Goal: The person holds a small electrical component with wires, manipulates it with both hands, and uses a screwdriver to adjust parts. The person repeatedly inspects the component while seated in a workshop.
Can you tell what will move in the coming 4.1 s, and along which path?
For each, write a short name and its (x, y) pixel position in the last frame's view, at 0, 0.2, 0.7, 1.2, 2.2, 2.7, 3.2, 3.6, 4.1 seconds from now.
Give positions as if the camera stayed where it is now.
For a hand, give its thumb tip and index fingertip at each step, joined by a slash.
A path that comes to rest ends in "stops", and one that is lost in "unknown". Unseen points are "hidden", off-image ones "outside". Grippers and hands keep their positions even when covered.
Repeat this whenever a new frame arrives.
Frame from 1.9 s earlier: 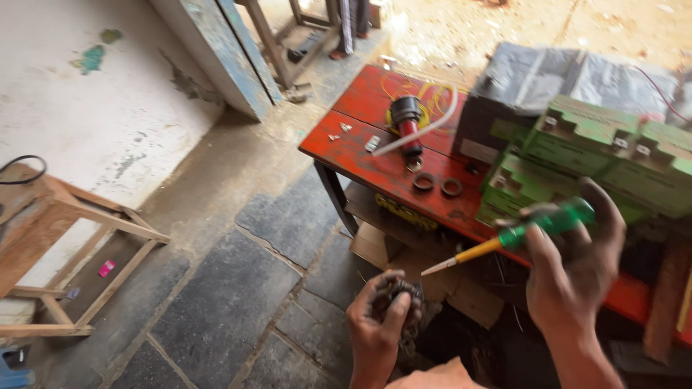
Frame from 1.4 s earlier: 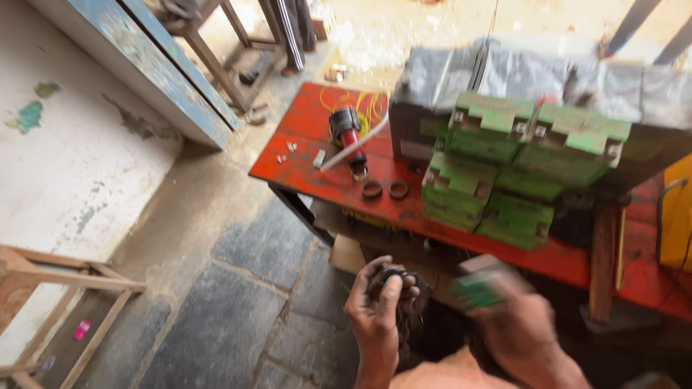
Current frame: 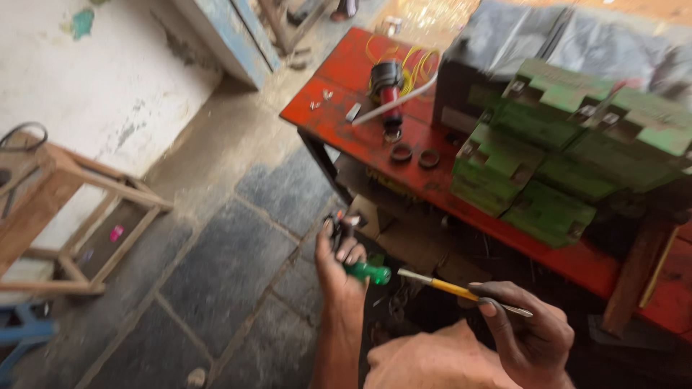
small black and orange electrical component: (342, 231) (347, 227) (351, 229) (385, 235) (395, 238) (401, 245) stops
screwdriver with green handle and yellow shaft: (446, 286) (439, 293) (436, 298) (427, 301) (473, 294) (490, 307) (481, 303) (481, 298) (464, 295)
left hand: (325, 225)/(334, 222) (334, 222)/(343, 220) (338, 225)/(346, 223) (369, 227)/(379, 226) (402, 247)/(391, 225) (416, 251)/(400, 226) stops
right hand: (484, 301)/(481, 285) (480, 308)/(478, 290) (477, 321)/(476, 304) (459, 323)/(458, 308) (467, 307)/(478, 285) (538, 350)/(539, 325) (522, 338)/(540, 323) (523, 328)/(539, 315) (513, 301)/(517, 283)

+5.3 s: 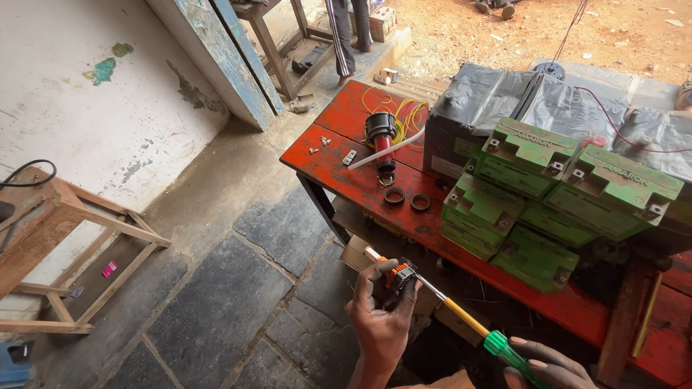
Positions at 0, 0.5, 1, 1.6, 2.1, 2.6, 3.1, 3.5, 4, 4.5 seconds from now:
small black and orange electrical component: (398, 277) (395, 278) (401, 280) (408, 281) (432, 289) (437, 297) (442, 299) (424, 302) (460, 323) (451, 321)
screwdriver with green handle and yellow shaft: (484, 333) (482, 324) (486, 325) (483, 339) (486, 356) (490, 360) (488, 362) (574, 368) (649, 333) (629, 325)
left hand: (418, 281)/(398, 263) (415, 282)/(395, 265) (418, 284)/(398, 267) (425, 288)/(410, 271) (447, 298)/(438, 279) (454, 304)/(446, 287) (455, 309)/(447, 292) (438, 311)/(427, 287) (452, 324)/(454, 297) (451, 307)/(465, 301)
right hand: (537, 358)/(525, 339) (531, 355)/(533, 334) (519, 354)/(539, 335) (502, 374)/(511, 344) (491, 372)/(492, 348) (501, 375)/(500, 356) (503, 360)/(488, 354) (554, 370)/(561, 374) (649, 350)/(662, 324) (635, 341)/(637, 321)

